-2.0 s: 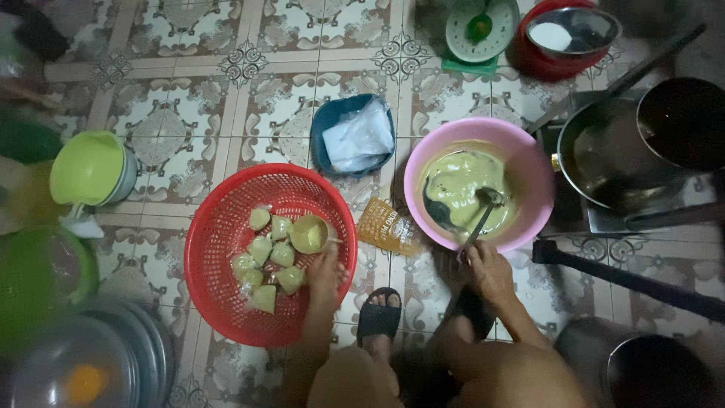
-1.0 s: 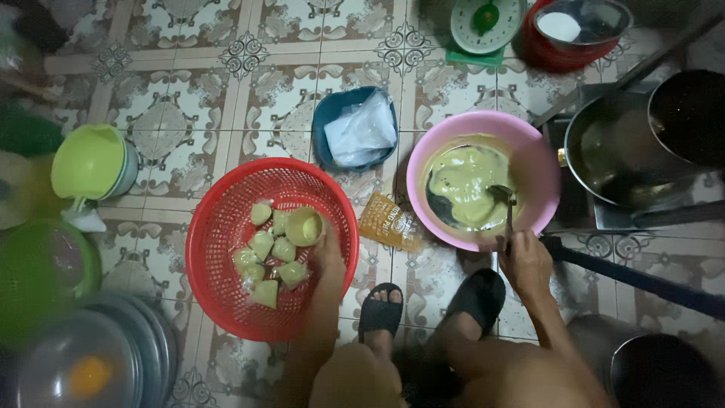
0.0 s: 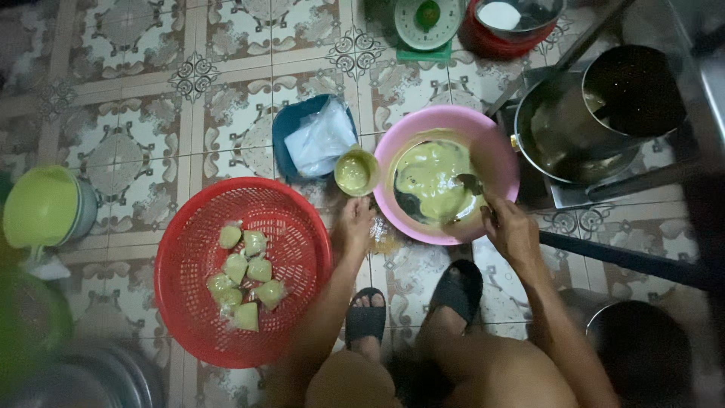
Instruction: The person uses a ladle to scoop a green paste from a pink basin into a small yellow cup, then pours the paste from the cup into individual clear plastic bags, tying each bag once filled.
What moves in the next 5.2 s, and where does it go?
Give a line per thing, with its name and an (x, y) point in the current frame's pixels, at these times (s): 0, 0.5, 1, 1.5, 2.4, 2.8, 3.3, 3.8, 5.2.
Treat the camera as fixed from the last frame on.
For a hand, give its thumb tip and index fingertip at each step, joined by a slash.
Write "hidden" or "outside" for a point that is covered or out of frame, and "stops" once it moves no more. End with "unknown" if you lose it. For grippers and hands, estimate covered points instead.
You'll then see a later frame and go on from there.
metal ladle: (480, 195) (490, 192) (496, 194) (495, 195) (481, 187) (478, 179) (476, 165) (462, 141) (483, 177)
small yellow cup: (356, 172) (352, 168) (351, 162) (356, 157) (358, 156) (360, 156) stops
left hand: (365, 198)/(367, 198) (362, 189)/(366, 190) (365, 186)/(368, 187) (368, 181)/(373, 181) (375, 180)/(378, 183) (378, 181)/(382, 183) stops
right hand: (484, 210)/(486, 202) (510, 211)/(506, 207) (515, 212)/(512, 207) (520, 208)/(511, 206) (524, 203)/(517, 198) (526, 190)/(519, 186) (535, 170)/(527, 167) (527, 140)/(511, 149) (494, 206)/(499, 204)

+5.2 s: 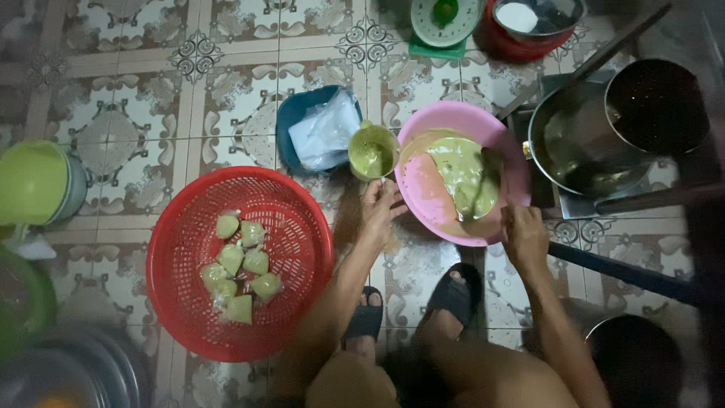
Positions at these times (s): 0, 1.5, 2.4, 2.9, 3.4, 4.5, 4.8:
metal ladle: (493, 184) (488, 171) (471, 147) (409, 160) (461, 156) (453, 181) (432, 184)
small yellow cup: (373, 152) (373, 153) (375, 155) (374, 157) (360, 160) (307, 192) (275, 233)
pink basin: (462, 173) (463, 173) (462, 174) (461, 173) (454, 177) (446, 179) (446, 179)
left hand: (391, 179)/(393, 180) (389, 181)/(394, 182) (393, 183)/(396, 185) (390, 182)/(395, 181) (375, 184)/(378, 185) (309, 228)/(316, 229) (272, 265)/(289, 281)
right hand: (502, 214)/(507, 212) (539, 187)/(534, 182) (536, 157)/(516, 152) (437, 209)/(427, 198) (491, 202)/(489, 186) (423, 211)/(426, 203) (375, 157)/(375, 154)

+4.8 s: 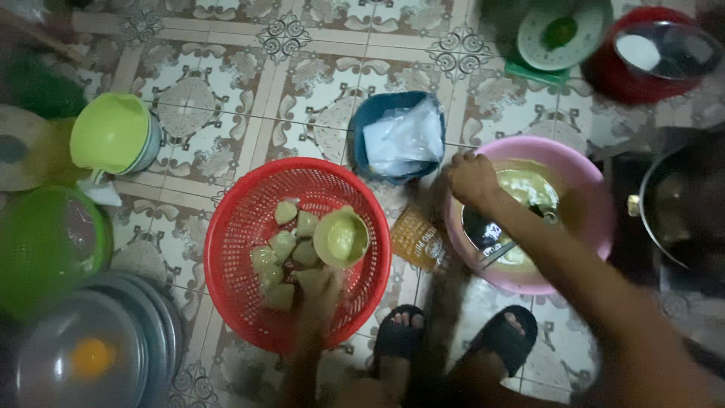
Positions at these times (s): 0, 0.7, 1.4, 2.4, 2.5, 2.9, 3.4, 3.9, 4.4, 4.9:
clear plastic bag: hidden hidden (417, 131) (399, 136) (398, 141) (378, 216) (424, 301) (445, 308) (398, 283) (400, 292)
left hand: (334, 271)/(347, 291) (346, 273)/(353, 273) (340, 271)/(346, 268) (339, 277)/(348, 284) (359, 268)/(369, 277) (371, 223)/(375, 214) (419, 293)/(426, 281) (390, 302)/(401, 287) (333, 291)/(344, 278) (374, 299)/(360, 282)
right hand: (454, 178)/(454, 174) (438, 140)/(445, 145) (446, 135)/(445, 137) (419, 106)/(427, 118) (408, 125)/(408, 131) (367, 256)/(364, 254) (494, 280)/(410, 240) (457, 280)/(458, 272) (461, 281)/(459, 276) (408, 287)/(416, 286)

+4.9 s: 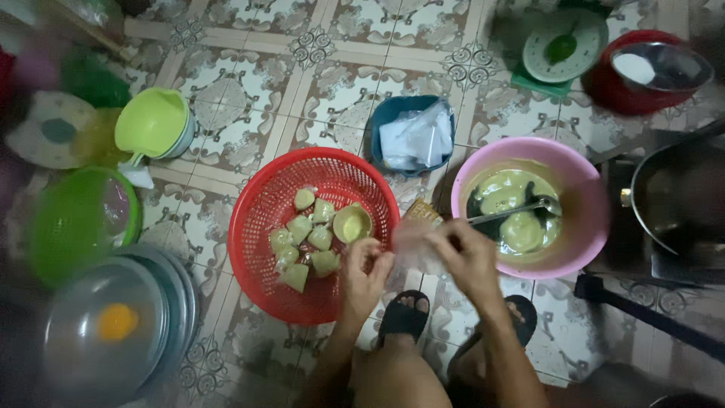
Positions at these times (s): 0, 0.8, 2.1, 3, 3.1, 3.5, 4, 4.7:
small yellow cup: (352, 224) (351, 221) (363, 206) (525, 215) (530, 219) (544, 228) (556, 227) (566, 227)
clear plastic bag: (415, 247) (343, 231) (304, 217) (479, 221) (487, 224) (502, 226) (510, 227) (512, 232)
left hand: (390, 255)/(378, 241) (337, 259)/(337, 260) (293, 237)/(289, 214) (463, 227)/(484, 207) (474, 230)/(492, 212) (488, 234)/(508, 216) (496, 237)/(518, 217) (507, 238)/(520, 214)
right hand: (422, 239)/(430, 239) (361, 241)/(366, 231) (370, 226)/(370, 217) (579, 230)/(569, 193) (587, 230)/(580, 196) (591, 238)/(582, 203) (601, 229)/(584, 202) (598, 224)/(580, 194)

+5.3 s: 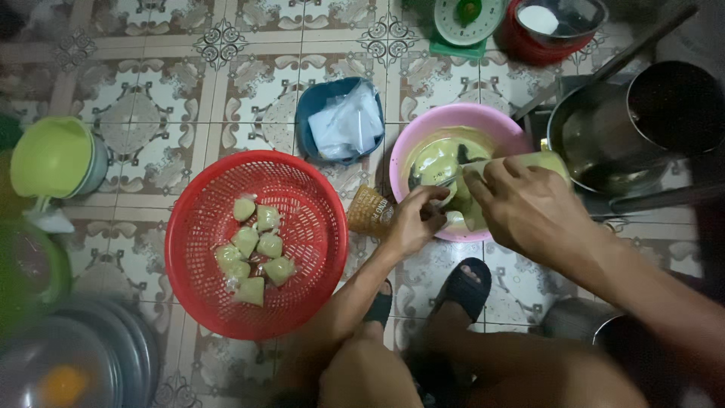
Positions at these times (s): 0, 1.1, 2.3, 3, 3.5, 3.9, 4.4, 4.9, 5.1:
small yellow cup: (510, 181) (503, 175) (286, 165) (289, 219) stops
clear plastic bag: (445, 206) hidden (369, 254) (283, 254) (371, 212) (449, 198) (457, 193) (428, 215) (392, 204)
left hand: (444, 216)/(448, 190) (452, 213)/(450, 199) (366, 264)/(365, 237) (285, 273)/(275, 242) (370, 223)/(363, 189) (450, 181)/(452, 178) (457, 193)/(461, 189) (444, 208)/(451, 209) (404, 196)/(409, 191)
right hand: (486, 200)/(467, 166) (453, 209)/(458, 201) (316, 178)/(318, 178) (319, 230)/(307, 219) (380, 203)/(381, 214) (468, 180)/(456, 184) (461, 181)/(461, 184) (425, 160)/(411, 163) (415, 239)/(412, 239)

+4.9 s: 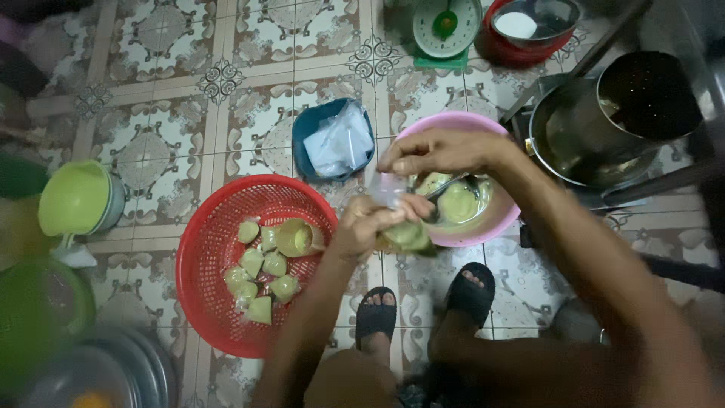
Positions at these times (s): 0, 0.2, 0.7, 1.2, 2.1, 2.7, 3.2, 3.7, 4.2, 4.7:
clear plastic bag: (401, 221) (368, 213) (343, 229) (331, 236) (341, 243) (359, 250) (347, 224) (359, 284) (367, 277) (328, 203)
left hand: (413, 213)/(419, 214) (379, 205)/(383, 199) (342, 224)/(350, 224) (334, 226)/(340, 221) (347, 239)/(356, 233) (354, 243)/(364, 239) (344, 233)/(345, 244) (362, 255)/(357, 254) (371, 250)/(362, 244) (335, 189)/(341, 197)
right hand: (393, 169)/(385, 173) (409, 246)/(407, 247) (399, 251)/(401, 251) (396, 252)/(402, 252) (375, 227)/(373, 226) (397, 219)/(392, 217) (435, 273)/(403, 262) (393, 207)/(409, 237) (364, 271)/(371, 279) (351, 224)/(343, 211)

